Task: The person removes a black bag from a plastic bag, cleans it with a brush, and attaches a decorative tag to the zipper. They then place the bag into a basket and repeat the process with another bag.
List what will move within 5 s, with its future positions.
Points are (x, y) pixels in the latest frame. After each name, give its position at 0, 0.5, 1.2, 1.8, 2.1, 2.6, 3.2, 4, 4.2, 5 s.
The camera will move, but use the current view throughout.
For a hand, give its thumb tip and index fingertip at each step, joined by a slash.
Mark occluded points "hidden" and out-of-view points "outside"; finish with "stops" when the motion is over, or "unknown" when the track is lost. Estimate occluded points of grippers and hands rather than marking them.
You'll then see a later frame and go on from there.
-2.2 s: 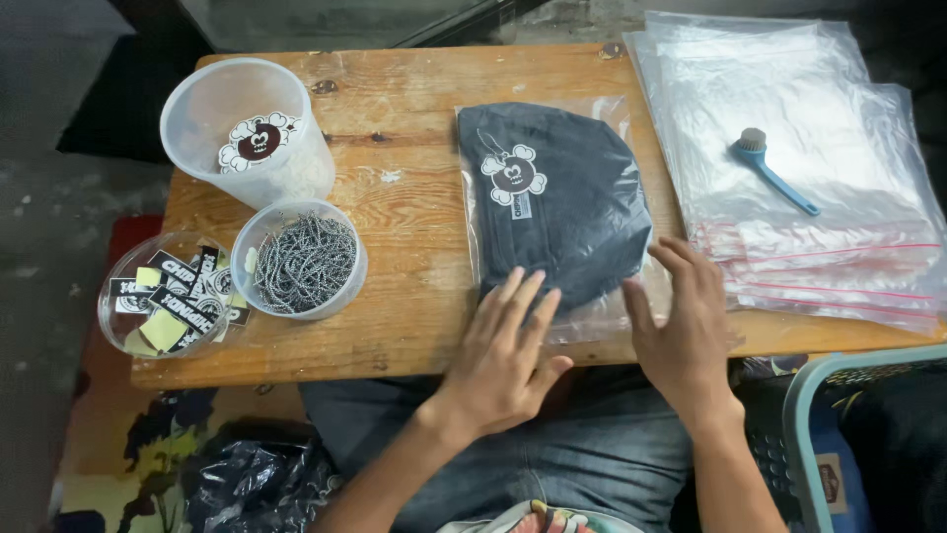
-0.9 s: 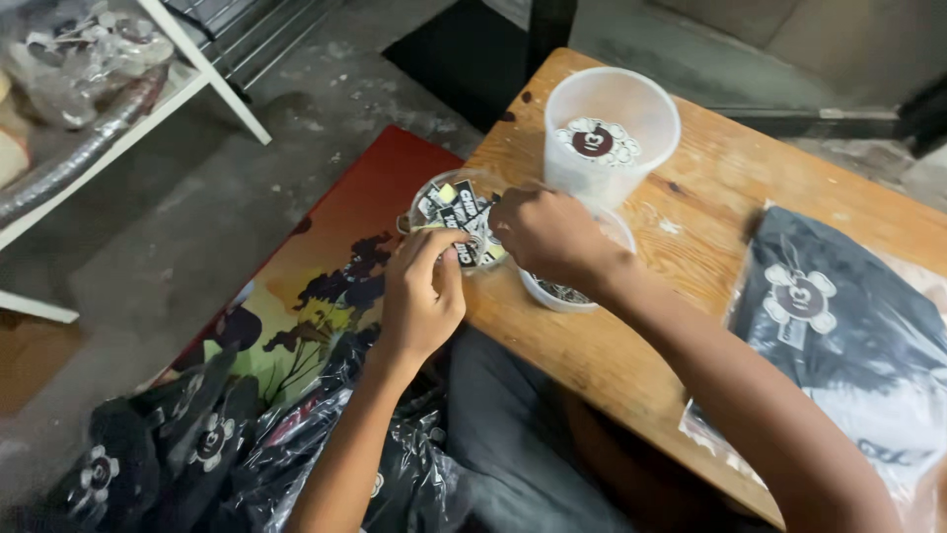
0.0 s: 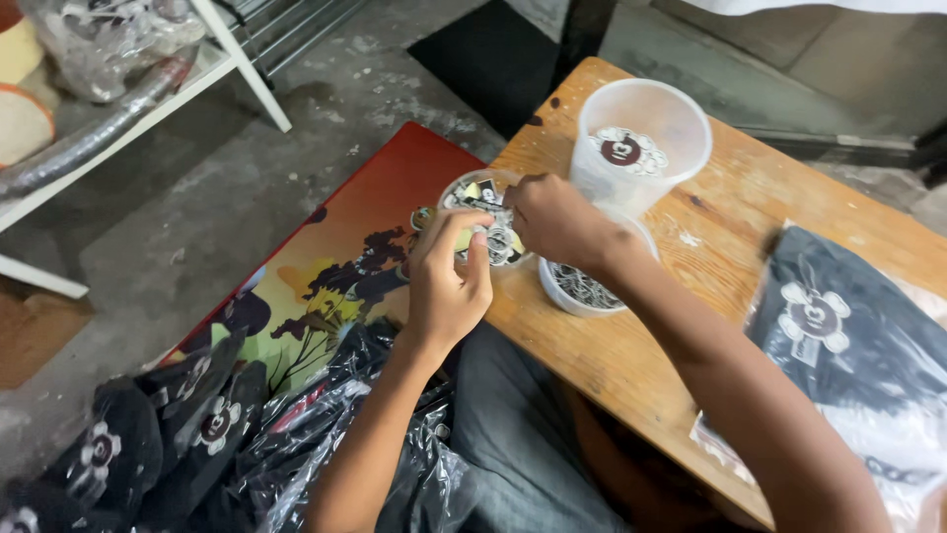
black bag in clear zip plastic bag: (851, 363) (851, 363) (898, 398) (879, 397) (873, 409) (873, 383) stops
black rectangular brand sticker: hidden (901, 434) outside outside stops
left hand: (478, 231)/(493, 221) (836, 408)/(859, 414) (864, 471)/(854, 473) (860, 490)/(854, 484) (812, 506)/(825, 486) (839, 477)/(827, 469) (841, 480)/(826, 468) (833, 480)/(823, 466) (821, 476)/(822, 465) (819, 473)/(822, 466)
right hand: (516, 217)/(520, 220) (907, 432)/(908, 422) outside (802, 483)/(878, 422) outside outside outside outside outside outside

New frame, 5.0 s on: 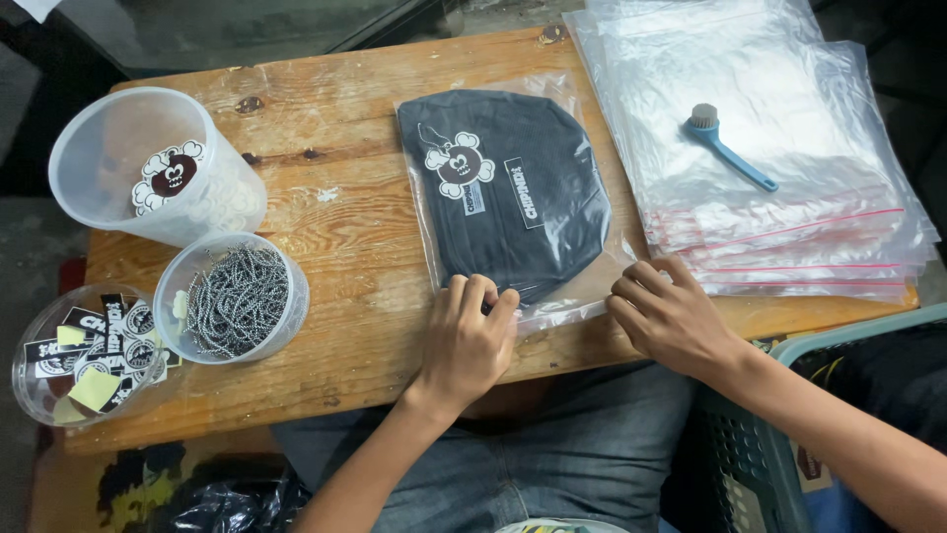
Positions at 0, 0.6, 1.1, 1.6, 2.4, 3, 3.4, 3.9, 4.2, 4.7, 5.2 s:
left hand: (512, 312)/(508, 306) (509, 313)/(508, 306) (509, 312)/(507, 305) (508, 314)/(507, 306) (500, 315)/(506, 309) (494, 319)/(503, 310) (487, 322)/(500, 310) (493, 318)/(491, 304) (495, 320)/(493, 306) (488, 324)/(491, 308) (472, 329)/(489, 308)
right hand: (613, 300)/(624, 313) (602, 304)/(610, 310) (590, 303)/(599, 311) (583, 309)/(596, 315) (567, 306)/(577, 315) (571, 303)/(584, 312) (568, 303)/(582, 312) (562, 310)/(565, 316) (551, 313)/(558, 316) (544, 316)/(555, 319) (541, 317)/(544, 321)

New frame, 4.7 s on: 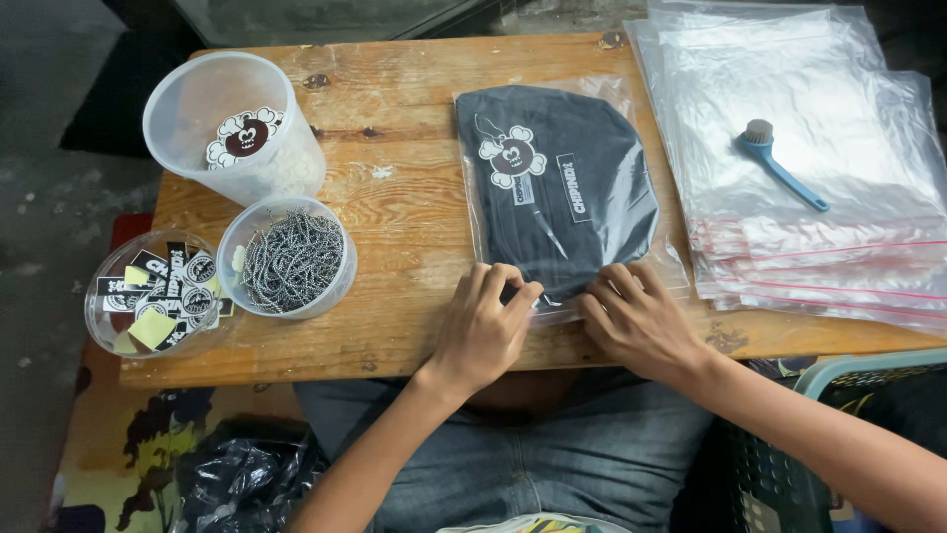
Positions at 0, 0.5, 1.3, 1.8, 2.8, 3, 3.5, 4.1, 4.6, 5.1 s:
left hand: (530, 310)/(536, 294) (513, 313)/(533, 294) (510, 311)/(528, 286) (499, 316)/(527, 283) (496, 320)/(522, 280) (496, 324)/(518, 281) (500, 326)/(515, 280) (493, 332)/(501, 283) (490, 338)/(494, 295) (502, 323)/(498, 320)
right hand: (589, 307)/(598, 312) (585, 307)/(587, 313) (561, 309)/(565, 312) (551, 312)/(556, 317) (534, 315)/(546, 320) (529, 313)/(546, 316) (530, 315)/(537, 320) (516, 317)/(530, 323) (521, 316)/(534, 320) (523, 317)/(539, 318)

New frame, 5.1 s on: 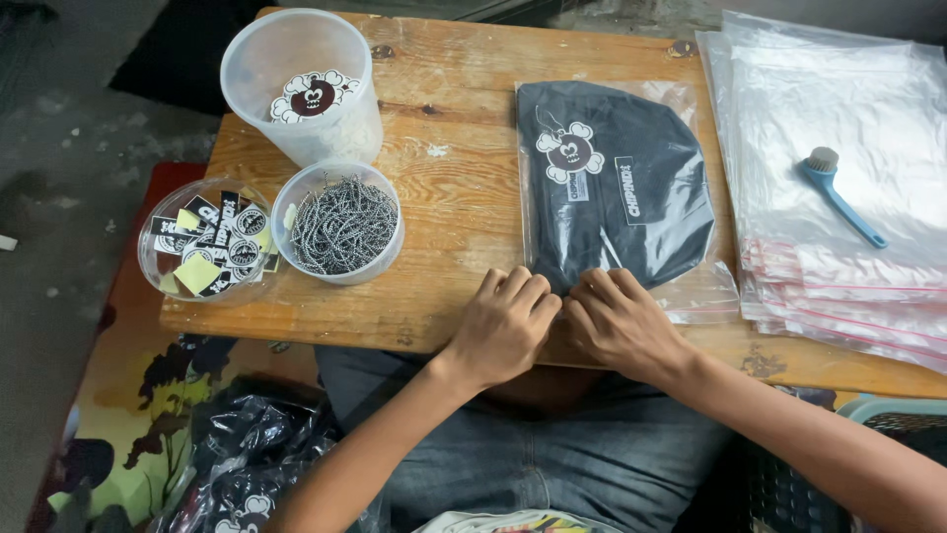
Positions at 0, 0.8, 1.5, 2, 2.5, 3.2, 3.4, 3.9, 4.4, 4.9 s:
black bag in clear zip plastic bag: (614, 200) (613, 199) (592, 226) (657, 238) (634, 251) (593, 253) stops
black rectangular brand sticker: (629, 190) (629, 190) (608, 222) (654, 251) hidden hidden hidden hidden hidden hidden
left hand: (549, 314)/(544, 311) (530, 310)/(532, 308) (594, 332)/(570, 290) (637, 296)/(660, 253) (646, 298)/(649, 273) (587, 232)/(606, 169) (581, 237)/(596, 173) (574, 243)/(586, 182) (602, 219)/(627, 180) (593, 217)/(624, 183)
right hand: (571, 311)/(585, 315) (557, 311)/(575, 311) (638, 141)/(655, 132) (772, 204)/(818, 215) (688, 226)/(654, 210) (554, 325)/(596, 211) (555, 315)/(590, 206) (544, 319)/(578, 219) (542, 319)/(576, 226) (536, 333)/(559, 238)

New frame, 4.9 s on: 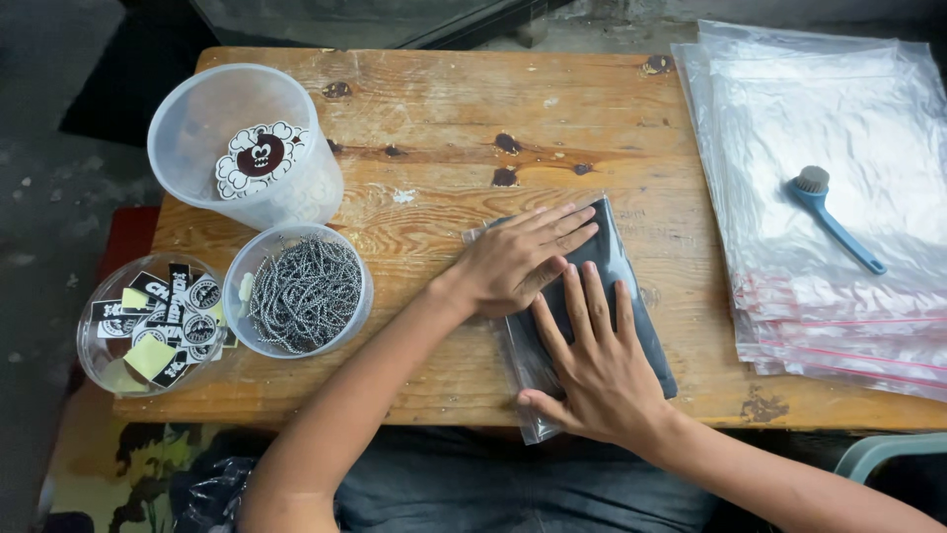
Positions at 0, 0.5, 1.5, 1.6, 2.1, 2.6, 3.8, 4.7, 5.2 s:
black bag in clear zip plastic bag: (574, 311) (586, 332) (553, 308) (561, 310) (559, 304) (565, 307) (571, 311) (618, 315) (564, 371)
black rectangular brand sticker: hidden hidden hidden hidden hidden hidden hidden (633, 322) (552, 356)
left hand: (568, 270)/(599, 228) (567, 266)/(599, 234) (558, 335)/(549, 336) (573, 339)/(550, 340) (561, 351)/(555, 347) (557, 347)/(560, 343) (561, 350)/(563, 338) (539, 285)/(510, 257) (410, 367)/(380, 345)
right hand: (515, 399)/(533, 295) (526, 424)/(517, 344) (586, 351)/(589, 275) (596, 289)/(602, 274) (502, 215)/(527, 219) (512, 216)/(535, 217) (511, 216)/(530, 223) (664, 268)/(661, 267) (738, 277)/(720, 272)

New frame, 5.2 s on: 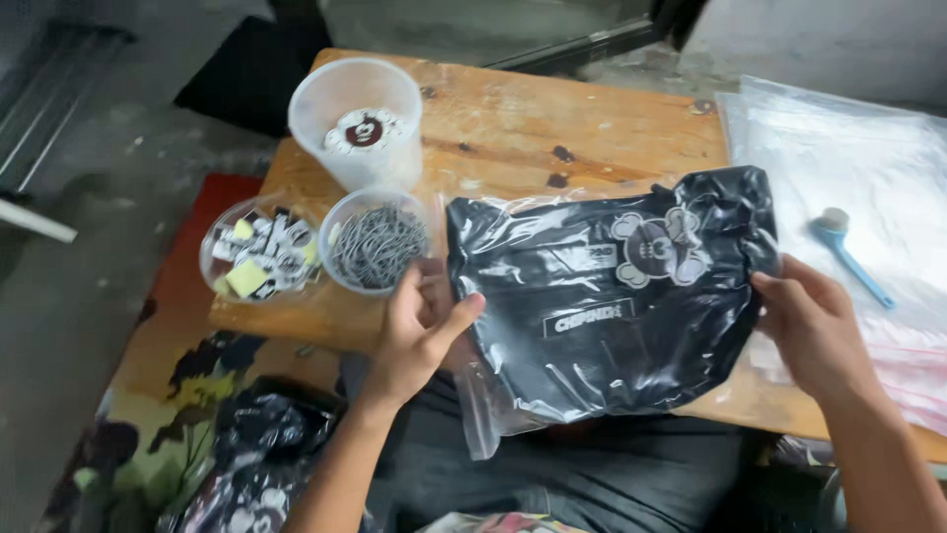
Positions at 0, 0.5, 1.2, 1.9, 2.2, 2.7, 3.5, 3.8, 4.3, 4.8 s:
black bag in clear zip plastic bag: (607, 303) outside outside hidden hidden hidden hidden hidden hidden hidden
black rectangular brand sticker: (589, 318) outside hidden hidden hidden hidden hidden hidden hidden hidden
black sling bag with white label: hidden hidden hidden outside outside outside (602, 272) (619, 264) stops
small blue brush: (849, 256) (849, 256) (849, 256) (849, 256) (849, 256) (849, 256) (849, 256) (849, 256) (851, 237) (583, 220)
left hand: (477, 299)/(453, 280) outside outside outside outside outside (548, 201)/(539, 177) (553, 212)/(548, 183) (544, 212)/(539, 195) (537, 214)/(540, 195)
right hand: (757, 279)/(742, 274) (367, 434)/(356, 404) (472, 478)/(469, 452) outside outside outside (654, 372)/(687, 335) (808, 273)/(817, 288) (875, 255)/(891, 270) (595, 227)/(590, 220)

